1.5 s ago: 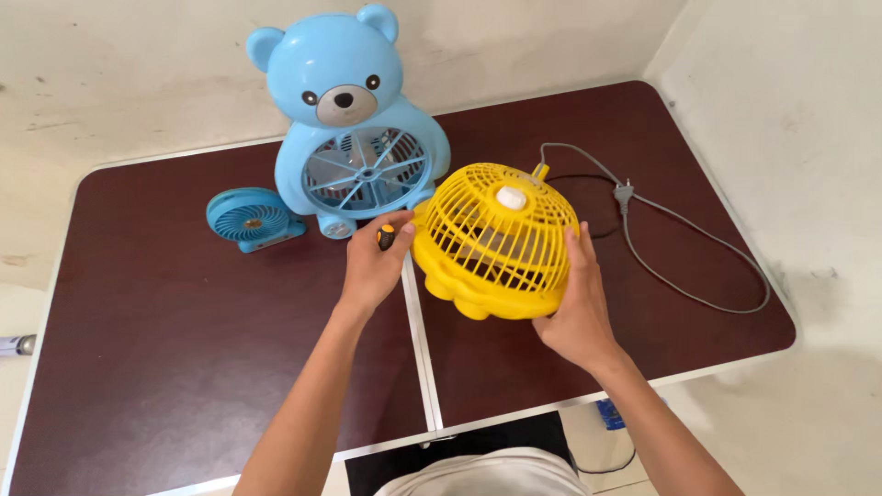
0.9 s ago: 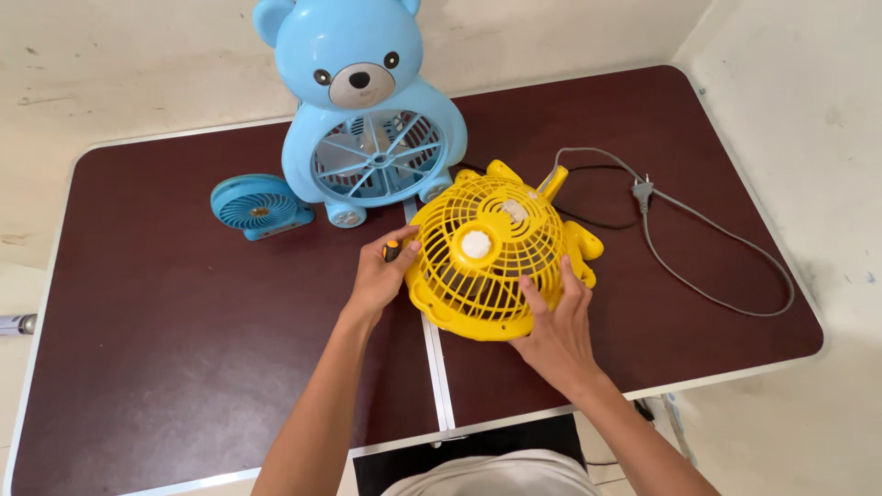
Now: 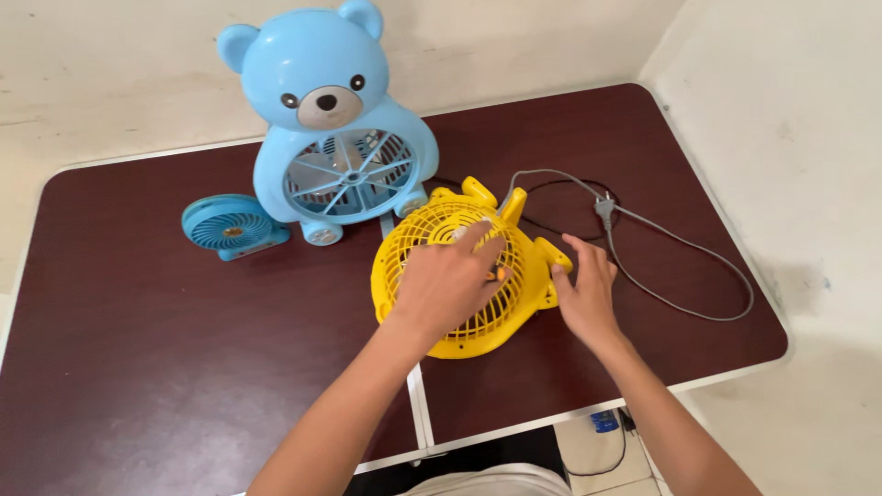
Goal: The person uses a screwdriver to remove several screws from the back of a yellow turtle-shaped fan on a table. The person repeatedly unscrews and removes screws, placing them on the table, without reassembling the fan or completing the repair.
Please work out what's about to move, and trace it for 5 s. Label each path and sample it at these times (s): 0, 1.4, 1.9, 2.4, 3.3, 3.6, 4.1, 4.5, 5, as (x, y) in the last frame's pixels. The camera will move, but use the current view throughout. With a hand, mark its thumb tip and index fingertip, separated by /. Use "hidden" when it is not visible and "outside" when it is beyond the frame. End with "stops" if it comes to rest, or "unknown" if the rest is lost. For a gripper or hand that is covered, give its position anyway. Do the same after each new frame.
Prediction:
yellow turtle-shaped fan: (466, 273) (446, 267) (446, 259) (442, 264) (418, 275) (397, 276) (381, 275) stops
black and orange screwdriver: (496, 274) (496, 282) (498, 280) (464, 271) (348, 271) (337, 254) (336, 267) (338, 274) (343, 272)
black power cord with plug: (554, 230) (560, 296) (574, 266) stops
left hand: (507, 274)/(494, 249) (492, 286)/(486, 267) (489, 286)/(486, 268) (456, 274)/(462, 247) (378, 265)/(366, 236) (350, 266)/(349, 237) (347, 282)/(344, 250) (349, 288)/(348, 255) (349, 289)/(349, 257)
right hand: (557, 269)/(567, 238) (535, 314)/(538, 275) (576, 287)/(560, 256) (521, 258)/(529, 218) (404, 293)/(402, 250) (372, 267)/(365, 243) (345, 268)/(324, 251) (346, 275)/(331, 260) (343, 275)/(341, 261)

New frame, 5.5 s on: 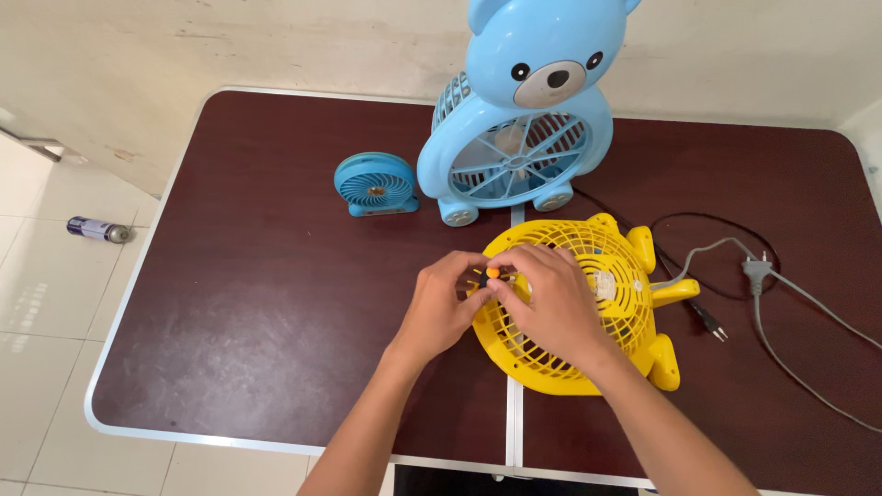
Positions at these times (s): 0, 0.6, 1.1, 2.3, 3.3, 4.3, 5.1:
left hand: (492, 290)/(489, 262) (489, 295)/(475, 279) (492, 291)/(478, 276) (501, 298)/(502, 277) (484, 292)/(494, 263) (492, 292)/(482, 278) (489, 291)/(472, 278)
right hand: (493, 283)/(494, 268) (490, 290)/(490, 278) (486, 294)/(492, 281) (484, 295)/(499, 287) (486, 286)/(494, 276) stops

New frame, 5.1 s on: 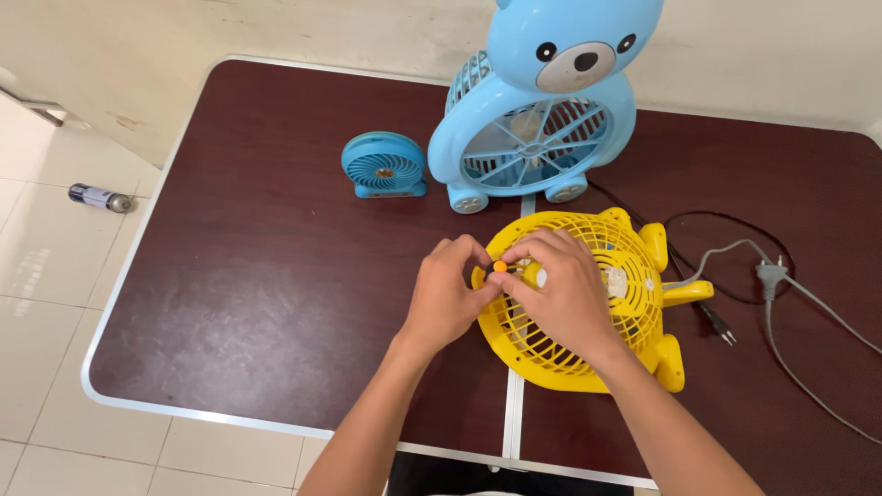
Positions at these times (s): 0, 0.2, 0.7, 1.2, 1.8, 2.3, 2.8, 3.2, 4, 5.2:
black and orange screwdriver: (495, 271) (493, 270) (498, 272) (496, 272) (497, 273) (498, 273) (500, 268) (499, 265) (500, 265) (516, 258)
left hand: (499, 278)/(483, 264) (498, 284)/(491, 245) (504, 280)/(489, 263) (503, 282)/(490, 264) (501, 280)/(489, 263) (499, 283)/(490, 262) (498, 280)/(493, 256) (494, 278)/(497, 253) (499, 275)/(493, 254) (480, 296)/(481, 285)
right hand: (494, 279)/(509, 261) (504, 278)/(501, 256) (498, 280)/(512, 262) (499, 282)/(518, 264) (497, 284)/(512, 263) (494, 285)/(515, 264) (497, 281)/(518, 254) (505, 273)/(505, 250) (498, 278)/(511, 254) (519, 266)/(524, 239)

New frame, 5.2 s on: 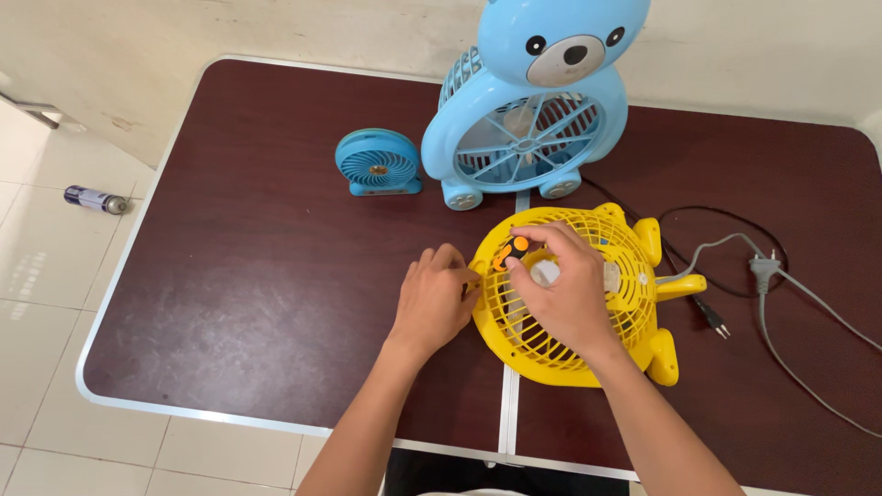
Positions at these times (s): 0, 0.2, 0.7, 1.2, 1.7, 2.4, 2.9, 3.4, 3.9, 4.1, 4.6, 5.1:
yellow turtle-shaped fan: (571, 293) (571, 293) (571, 293) (571, 293) (571, 293) (571, 293) (571, 293) (571, 293) (593, 284) (595, 279) stops
black and orange screwdriver: (509, 254) (509, 254) (512, 253) (511, 250) (432, 259) (404, 267) (429, 258) (500, 273) (521, 250) (519, 245) (530, 264) (541, 308)
left hand: (475, 292)/(476, 281) (475, 284)/(473, 285) (476, 275)/(472, 276) (468, 273)/(465, 268) (387, 277)/(391, 244) (363, 279)/(370, 253) (434, 282)/(422, 240) (510, 289)/(504, 267) (529, 266)/(525, 244) (527, 262)/(523, 240) (535, 282)/(530, 253) (544, 322)/(544, 295)
right hand: (512, 261)/(516, 234) (514, 260)/(517, 235) (515, 261)/(519, 234) (512, 260)/(517, 233) (422, 251)/(424, 227) (393, 257)/(400, 242) (424, 259)/(427, 234) (542, 308)/(543, 267) (564, 290)/(575, 251) (565, 283)/(573, 245) (574, 283)/(581, 256) (550, 319)/(557, 293)

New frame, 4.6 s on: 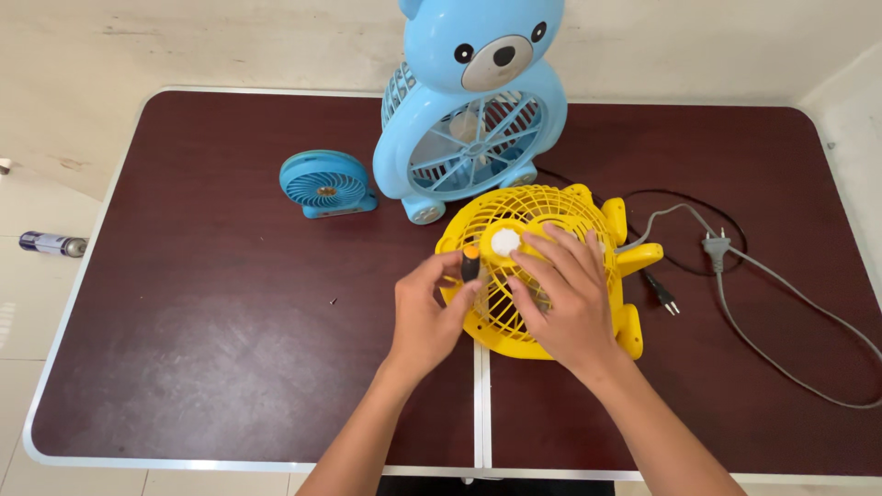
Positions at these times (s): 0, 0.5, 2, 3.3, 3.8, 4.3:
black and orange screwdriver: (470, 266) (483, 308) stops
left hand: (477, 283)/(468, 256) (488, 322)/(485, 295) (486, 327)/(484, 306) (489, 324)/(489, 298) (499, 325)/(483, 307) (494, 322)/(490, 297)
right hand: (513, 280)/(515, 253) (492, 318)/(496, 292) (484, 324)/(495, 308) (487, 322)/(499, 308) (488, 330)/(503, 305) (487, 325)/(490, 307)

